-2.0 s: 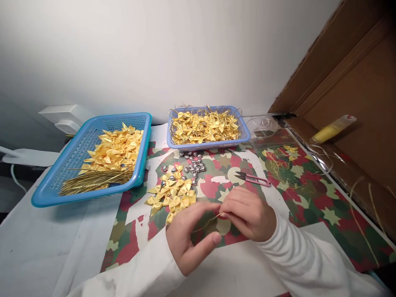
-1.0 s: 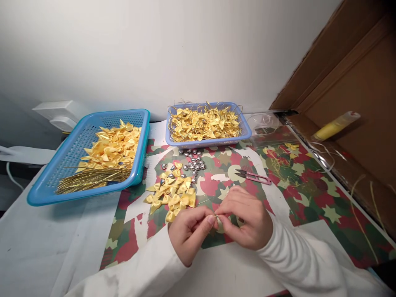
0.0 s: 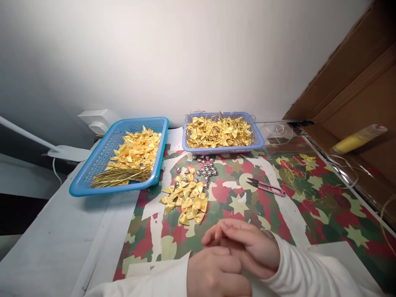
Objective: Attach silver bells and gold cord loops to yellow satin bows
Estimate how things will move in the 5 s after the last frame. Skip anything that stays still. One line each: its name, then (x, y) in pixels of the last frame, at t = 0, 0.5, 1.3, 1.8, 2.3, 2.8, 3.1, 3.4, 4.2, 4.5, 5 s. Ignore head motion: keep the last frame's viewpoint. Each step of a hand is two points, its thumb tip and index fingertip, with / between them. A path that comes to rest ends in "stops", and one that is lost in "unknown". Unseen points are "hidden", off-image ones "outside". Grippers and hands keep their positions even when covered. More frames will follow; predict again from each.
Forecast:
thin gold cord: (246, 211) (265, 201) (241, 211) (231, 216) (229, 214) (227, 221) (226, 226) (225, 233) (228, 221) stops
yellow satin bow: (196, 214) (195, 215) (195, 216) (214, 202) (220, 211) (221, 212) (219, 217) (218, 219) (221, 216) stops
left hand: outside (227, 251)/(238, 230) (199, 193)/(199, 190) (219, 210)/(208, 203) (223, 217)/(217, 210) (224, 215)/(220, 215) (221, 212)/(218, 217) (214, 207)/(215, 217) (222, 223)/(218, 209) (221, 223)/(217, 208) (222, 221)/(220, 207)
right hand: (223, 227)/(220, 241) (258, 182)/(252, 190) (249, 192)/(246, 197) (232, 210)/(229, 214) (230, 213)/(225, 215) (229, 216)/(223, 217) (231, 221)/(223, 224) (234, 227)/(223, 232) (235, 222)/(227, 227) stops

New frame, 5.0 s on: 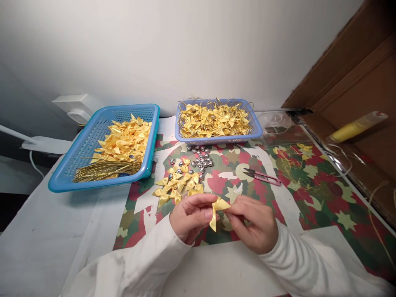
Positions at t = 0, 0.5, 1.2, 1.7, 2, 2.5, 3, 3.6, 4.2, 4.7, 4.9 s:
right hand: (232, 212)/(222, 216) (232, 212)/(223, 216) (231, 212)/(223, 216) (232, 212)/(223, 216) (232, 212)/(223, 216) (231, 213)/(223, 218) (232, 213)/(222, 219) (229, 212)/(221, 218) (229, 215)/(222, 223) stops

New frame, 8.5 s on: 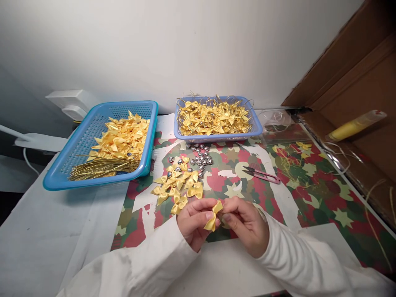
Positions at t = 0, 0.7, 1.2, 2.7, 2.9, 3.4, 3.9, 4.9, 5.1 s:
left hand: (214, 214)/(213, 204) (215, 214)/(212, 202) (216, 212)/(212, 201) (217, 218)/(213, 204) (218, 218)/(213, 204) (216, 218)/(212, 205) (220, 220)/(216, 205) (217, 217)/(214, 202) (217, 217)/(214, 202)

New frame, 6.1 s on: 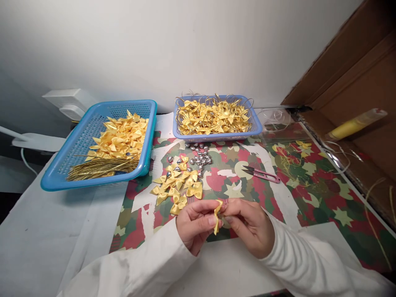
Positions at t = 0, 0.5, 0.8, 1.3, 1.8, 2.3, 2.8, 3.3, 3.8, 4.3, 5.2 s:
thin gold cord: (222, 215) (221, 215) (221, 216) (222, 212) (222, 208) (221, 206) (220, 206) (220, 206) (220, 207) (219, 206) hidden
yellow satin bow: (217, 214) (214, 215) (214, 216) (216, 212) (217, 204) stops
left hand: (220, 221)/(217, 205) (218, 217)/(218, 205) (215, 216)/(214, 208) (217, 213)/(214, 204) (219, 207)/(215, 202) (214, 207)/(214, 201) (214, 205)/(212, 199) (217, 205)/(212, 200) (217, 206)/(212, 200) (216, 205)/(211, 198) (213, 203)/(215, 200)
right hand: (228, 216)/(226, 226) (226, 214)/(226, 225) (225, 216)/(224, 225) (223, 210)/(220, 219) (220, 201)/(216, 214) (218, 200)/(215, 214) stops

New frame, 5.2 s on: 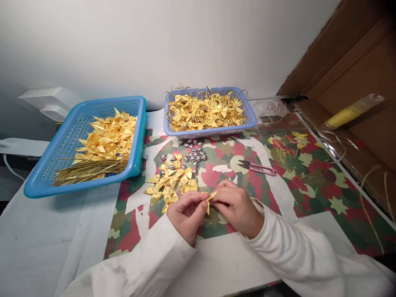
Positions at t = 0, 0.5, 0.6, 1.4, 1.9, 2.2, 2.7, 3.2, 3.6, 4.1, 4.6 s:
left hand: (208, 201)/(210, 197) (210, 204)/(211, 197) (209, 202)/(211, 196) (209, 203)/(213, 199) (210, 204)/(209, 196) (206, 202)/(202, 190) (205, 207)/(207, 194) (207, 207)/(208, 194) (209, 209)/(212, 198) stops
right hand: (213, 198)/(209, 209) (211, 198)/(209, 209) (212, 198)/(208, 209) (211, 198)/(209, 208) (214, 199)/(210, 207) (220, 202)/(215, 209) (223, 206)/(221, 216) (223, 207)/(220, 218) (223, 208)/(220, 219) (220, 206)/(218, 218) (214, 200)/(207, 210)

